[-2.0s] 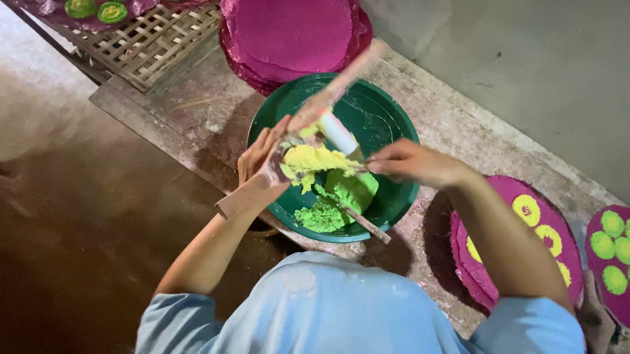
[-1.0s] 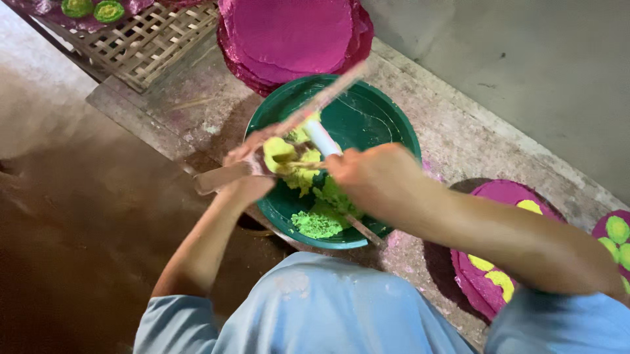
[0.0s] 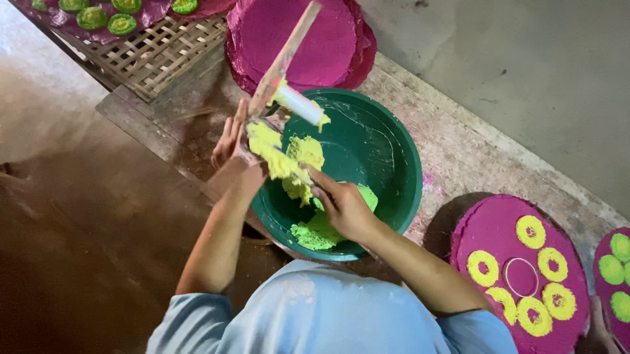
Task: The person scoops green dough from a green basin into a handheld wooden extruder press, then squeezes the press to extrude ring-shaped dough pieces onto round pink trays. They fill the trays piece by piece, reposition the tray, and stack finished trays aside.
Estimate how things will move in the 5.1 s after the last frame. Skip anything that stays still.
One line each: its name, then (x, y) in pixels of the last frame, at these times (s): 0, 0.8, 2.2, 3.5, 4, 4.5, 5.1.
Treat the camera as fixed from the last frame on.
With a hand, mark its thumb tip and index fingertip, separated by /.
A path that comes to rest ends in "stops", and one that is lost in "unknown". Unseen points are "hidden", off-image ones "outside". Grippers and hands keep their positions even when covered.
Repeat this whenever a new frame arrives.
wooden dough press with brass barrel: (253, 133) (245, 153) (250, 147) (399, 255) (496, 346) (585, 347) (564, 297)
wooden spatula for yellow dough: (300, 175) (352, 104) (347, 120) (324, 189) stops
left hand: (273, 138)/(264, 111) (249, 180)/(260, 162) (260, 174)/(262, 144) (391, 275)/(393, 240) outside (549, 259)/(607, 269) (516, 217)/(534, 225)
right hand: (313, 192)/(304, 164) (377, 119)/(361, 95) (361, 135)/(354, 112) (500, 255)/(484, 183) outside/(553, 347) outside (586, 324)/outside

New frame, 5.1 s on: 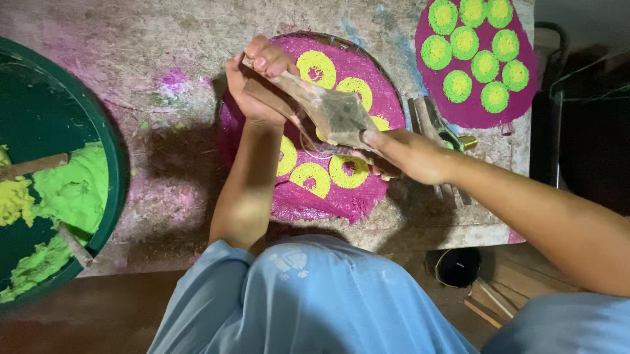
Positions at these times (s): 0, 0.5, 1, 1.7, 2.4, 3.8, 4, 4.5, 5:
wooden dough press with brass barrel: (337, 120) (349, 110) (350, 122) (435, 97) (345, 104) (305, 74) (306, 67) (331, 41) (424, 94)
thin white ring mold: (315, 143) (315, 143) (315, 143) (320, 136) (285, 109) (285, 109) (285, 109) (282, 106) (270, 85)
left hand: (232, 54)/(251, 54) (253, 33)/(273, 37) (262, 52)/(277, 59) (320, 162)/(318, 103) (226, 36)/(282, 29) (188, 20)/(217, 32) (200, 17)/(235, 17) (268, 86)/(260, 50) (280, 109)/(252, 37)
right hand: (370, 133)/(378, 169) (375, 127)/(383, 151) (377, 134)/(389, 164) (471, 140)/(423, 127) (385, 123)/(361, 129) (330, 83)/(347, 97) (335, 76)/(350, 94) (359, 63)/(356, 87) (431, 141)/(401, 138)

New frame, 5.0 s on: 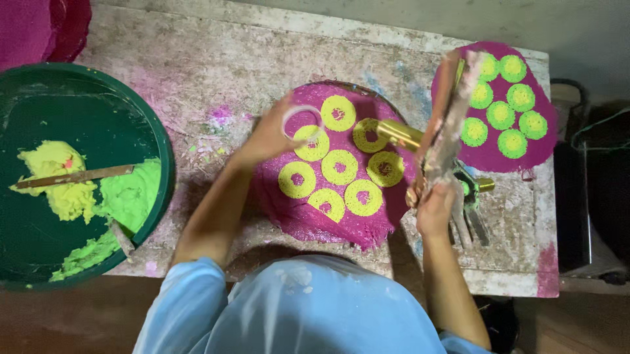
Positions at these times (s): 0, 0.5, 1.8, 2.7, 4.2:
wooden dough press with brass barrel: (441, 138) (477, 175) (82, 346) outside outside
wooden spatula for yellow dough: (75, 177) (75, 177) (75, 177) (56, 151) outside
thin white ring mold: (302, 124) (300, 104) (296, 93) stops
yellow dough lump: (59, 179) (59, 179) (59, 179) (43, 168) outside
left hand: (309, 145)/(291, 86) (304, 98)/(290, 50) (50, 337)/(54, 323) outside (19, 200)/outside
right hand: (448, 180)/(420, 177) (477, 213)/(442, 206) (119, 346)/(148, 317) (84, 148)/(72, 137) outside

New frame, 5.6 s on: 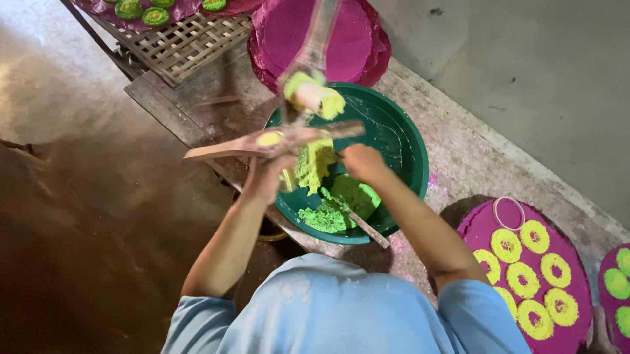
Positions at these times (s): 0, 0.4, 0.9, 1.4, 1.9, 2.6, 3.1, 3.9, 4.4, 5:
wooden dough press with brass barrel: (278, 136) (422, 236) outside outside outside (559, 293) (528, 269) (531, 273) outside outside
wooden spatula for yellow dough: (337, 157) (350, 182) stops
thin white ring mold: (509, 213) (509, 213) (509, 213) (509, 213) (509, 213) (509, 213) (509, 213) (509, 213) (442, 267) (370, 268)
round pink tray with yellow rings: (522, 277) (522, 277) (522, 277) (515, 288) (507, 294) (520, 301) stops
left hand: (293, 164)/(299, 141) (381, 253)/(406, 230) outside/(481, 346) (503, 225)/(487, 201) (441, 277)/(434, 260) (457, 195)/(486, 209) (429, 187)/(446, 203) (444, 193)/(465, 207) (444, 291)/(458, 245) (372, 286)/(365, 239)
right hand: (334, 160)/(340, 157) (532, 217)/(473, 155) outside/(479, 333) outside outside/(547, 353) (545, 312)/(514, 336) (517, 285)/(510, 321) (517, 287)/(517, 318) outside outside

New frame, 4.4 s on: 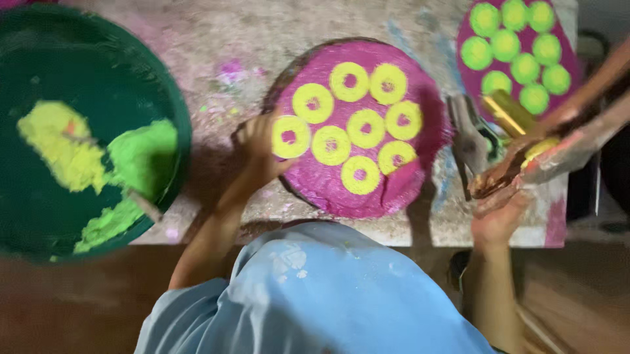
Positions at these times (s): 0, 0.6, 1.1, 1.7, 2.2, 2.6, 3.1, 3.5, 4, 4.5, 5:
wooden dough press with brass barrel: (546, 152) (523, 216) (514, 210) stops
metal and wood dough press: (472, 146) (472, 146) (481, 146) (336, 116) (312, 99) (338, 113) (358, 115) (355, 72) (339, 67) (379, 50) (367, 48)
thin white ring mold: (289, 137) (232, 184) (238, 177) stops
left hand: (299, 160)/(277, 108) (249, 196)/(204, 162) (287, 159)/(263, 124) (213, 41)/(267, 40) (199, 35)/(233, 51) (232, 46)/(263, 60) (275, 47)/(294, 66) outside/(281, 10) outside/(273, 11) outside outside
right hand: (524, 181)/(506, 166) (496, 222)/(525, 240) (467, 175)/(496, 171) (374, 124)/(362, 152) (342, 109)/(352, 136) (379, 123)/(381, 159) (385, 128)/(390, 149) (384, 91)/(386, 116) (360, 83)/(367, 101) (407, 68)/(408, 79) (389, 63)/(392, 74)

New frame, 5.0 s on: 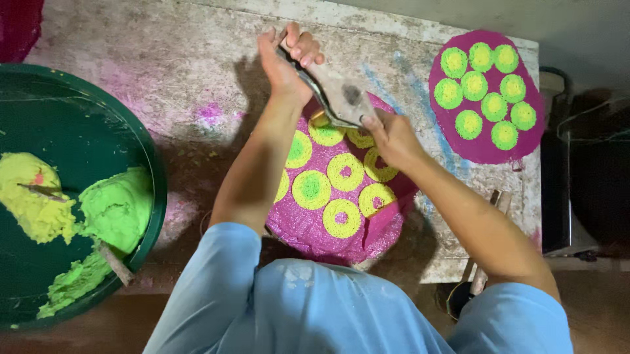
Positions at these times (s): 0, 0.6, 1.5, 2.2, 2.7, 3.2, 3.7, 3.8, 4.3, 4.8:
metal and wood dough press: (343, 100) (368, 151) outside outside outside outside outside outside (9, 228) (10, 226)
wooden spatula for green dough: (115, 265) (115, 265) (115, 265) (137, 211) (147, 188) (146, 208) (145, 230) (137, 229) (73, 187) (75, 207)
green dough lump: (112, 216) (112, 216) (112, 216) (112, 216) (119, 198) (126, 213) (96, 211) (60, 228) (46, 242) (21, 250)
left hand: (271, 17)/(292, 38) (304, 76)/(316, 97) (285, 304)/(280, 296) outside/(3, 326) (20, 244)/outside (7, 233)/outside outside outside (52, 222)/outside (64, 229)/(18, 195)
right hand: (364, 113)/(368, 120) (389, 167)/(394, 167) (282, 353)/(268, 277) (80, 209)/(46, 213) (134, 207)/(127, 195) (152, 196)/(157, 195) (131, 250)/(115, 239) (107, 254)/(94, 242) (64, 203)/(70, 199) (65, 238)/(57, 230)

